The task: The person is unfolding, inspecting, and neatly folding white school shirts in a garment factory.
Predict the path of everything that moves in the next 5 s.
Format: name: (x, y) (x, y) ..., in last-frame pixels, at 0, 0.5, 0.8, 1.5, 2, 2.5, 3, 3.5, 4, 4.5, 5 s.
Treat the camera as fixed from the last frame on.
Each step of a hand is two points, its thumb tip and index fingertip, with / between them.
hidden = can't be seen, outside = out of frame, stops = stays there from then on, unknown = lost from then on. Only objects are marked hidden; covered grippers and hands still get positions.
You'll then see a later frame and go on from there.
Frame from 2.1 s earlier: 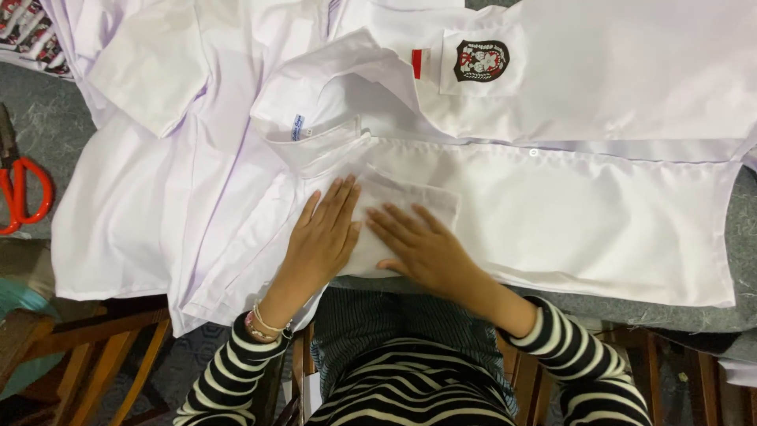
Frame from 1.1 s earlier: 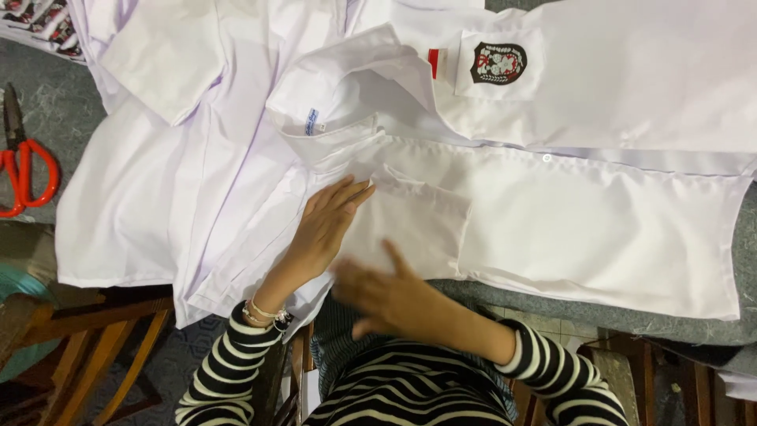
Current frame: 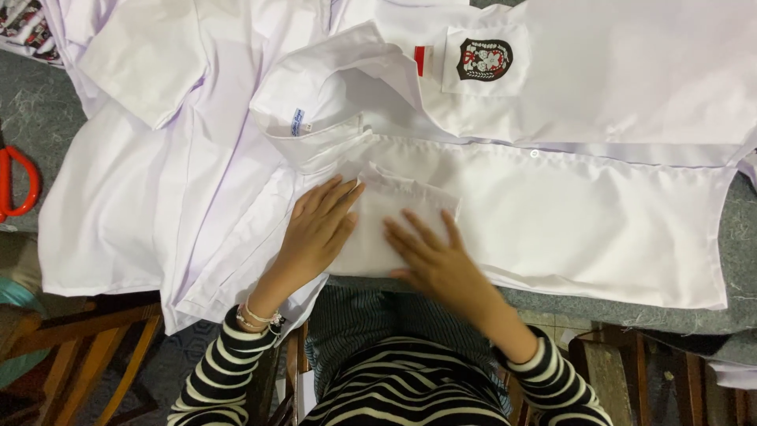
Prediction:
left hand: (352, 215)/(365, 186) (343, 263)/(347, 221) (356, 342)/(379, 342) (359, 230)/(358, 228) (291, 324)/(313, 305) (333, 262)/(302, 273) (315, 264)/(319, 263) (319, 271)/(320, 250) (323, 252)/(305, 274) (320, 252)/(321, 260) (323, 265)/(322, 242)
right hand: (387, 283)/(380, 244) (526, 268)/(515, 266) (514, 273)/(502, 269) (404, 256)/(399, 248) (422, 266)/(416, 264) (445, 309)/(440, 301) (443, 313)/(441, 313) (570, 288)/(543, 312) (719, 290)/(678, 313) (730, 291)/(737, 304) (712, 283)/(742, 299)

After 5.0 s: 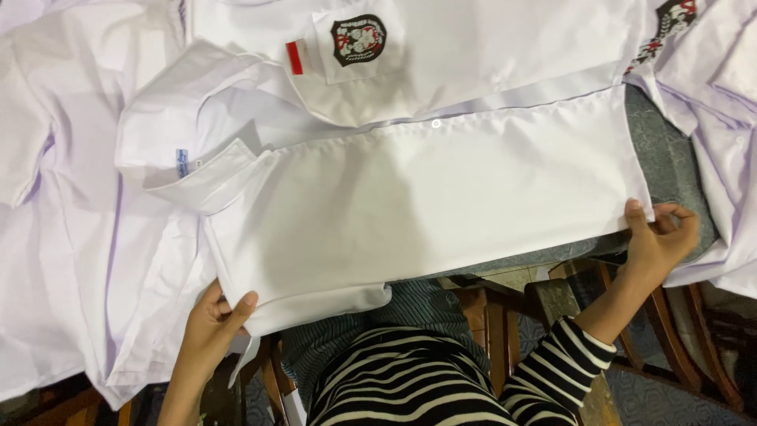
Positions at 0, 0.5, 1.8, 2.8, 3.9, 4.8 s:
left hand: (254, 297)/(252, 272) (269, 268)/(281, 245) (260, 171)/(252, 138) (181, 145)/(190, 120) (340, 78)/(327, 44) (300, 68)/(258, 40)
right hand: (631, 203)/(658, 211) (496, 175)/(498, 161) (589, 61)/(611, 73) (610, 79)/(637, 55) (415, 54)/(418, 14) outside

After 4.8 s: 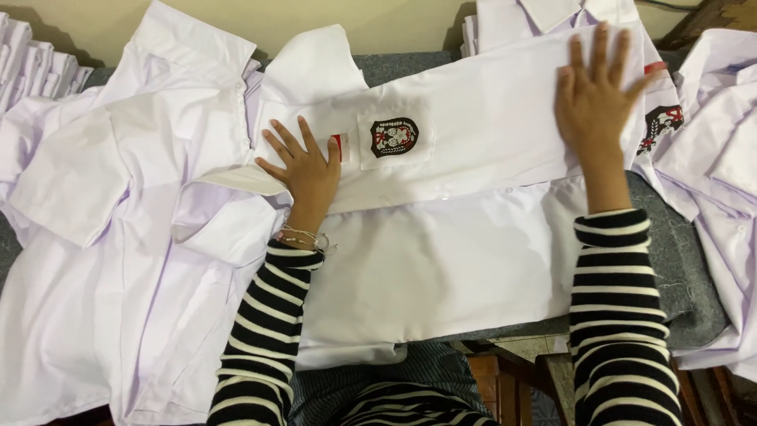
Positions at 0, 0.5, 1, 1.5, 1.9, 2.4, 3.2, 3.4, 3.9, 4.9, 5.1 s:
left hand: (332, 141)/(300, 117) (368, 154)/(360, 121) (366, 155)/(358, 124) (366, 156)/(357, 125) (367, 156)/(359, 125) (367, 155)/(358, 124) (313, 164)/(301, 147) (301, 190)/(279, 167) (323, 181)/(326, 147) (323, 161)/(314, 153) (281, 214)/(280, 213)
right hand: (568, 64)/(584, 26) (505, 107)/(502, 71) (563, 83)/(598, 40) (533, 102)/(532, 74) (614, 72)/(646, 37) (612, 71)/(642, 40) (342, 181)/(342, 152) (347, 180)/(343, 152) stops

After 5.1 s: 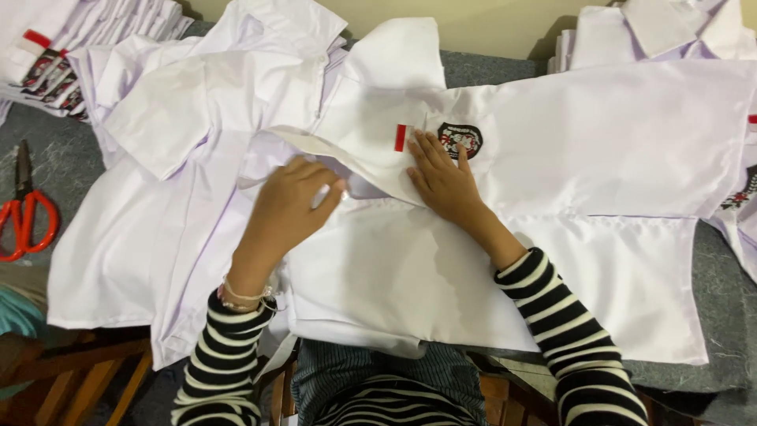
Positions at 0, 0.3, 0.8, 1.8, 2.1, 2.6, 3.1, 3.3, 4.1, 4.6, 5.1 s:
left hand: (344, 188)/(342, 187) (328, 197)/(303, 154) (340, 211)/(315, 202) (329, 188)/(313, 205) (331, 192)/(312, 212) (334, 192)/(315, 212) (341, 194)/(325, 206) (346, 207)/(334, 204) (330, 195)/(323, 199) (336, 197)/(326, 199) (339, 196)/(329, 193)
right hand: (411, 172)/(410, 143) (396, 167)/(388, 153) (342, 158)/(345, 154) (350, 190)/(355, 196) (348, 193)/(345, 191) (349, 195)/(343, 193) (346, 199)/(349, 199) (345, 202)/(351, 196) (351, 205)/(360, 191) stops

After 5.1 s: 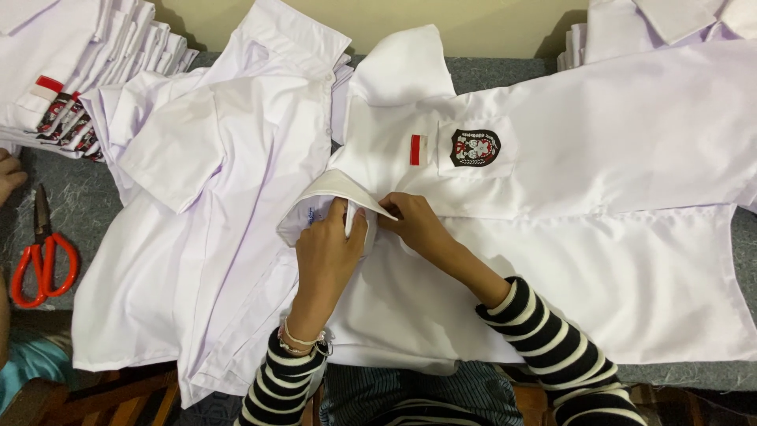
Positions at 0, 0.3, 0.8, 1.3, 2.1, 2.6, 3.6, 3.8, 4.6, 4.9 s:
left hand: (362, 215)/(350, 212) (361, 214)/(349, 211) (374, 214)/(353, 237) (371, 214)/(357, 239) (367, 212)/(355, 232) (367, 211)/(354, 236) (371, 214)/(357, 234) stops

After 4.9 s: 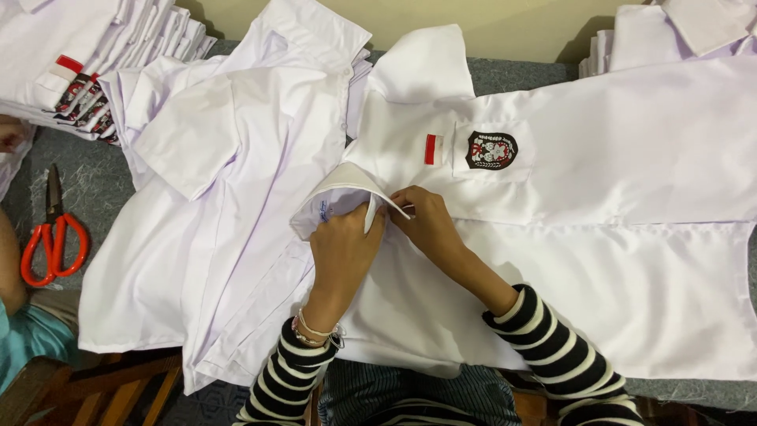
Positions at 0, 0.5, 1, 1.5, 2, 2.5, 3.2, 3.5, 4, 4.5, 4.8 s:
left hand: (381, 210)/(369, 228) (383, 214)/(370, 230) (380, 214)/(368, 229) (397, 229)/(357, 216) (392, 213)/(372, 216) (365, 206)/(353, 218) (367, 213)/(359, 225) (368, 212)/(361, 225) (362, 210)/(351, 215) (349, 204)/(332, 178) (352, 207)/(338, 208)
right hand: (386, 212)/(392, 209) (389, 216)/(392, 212) (395, 215)/(389, 214) (384, 218)/(388, 205) (383, 215)/(387, 197) (377, 214)/(378, 203) (377, 215)/(381, 200) (378, 215)/(379, 200) (381, 204)/(381, 197) (379, 213)/(376, 209) (371, 223)/(368, 212)

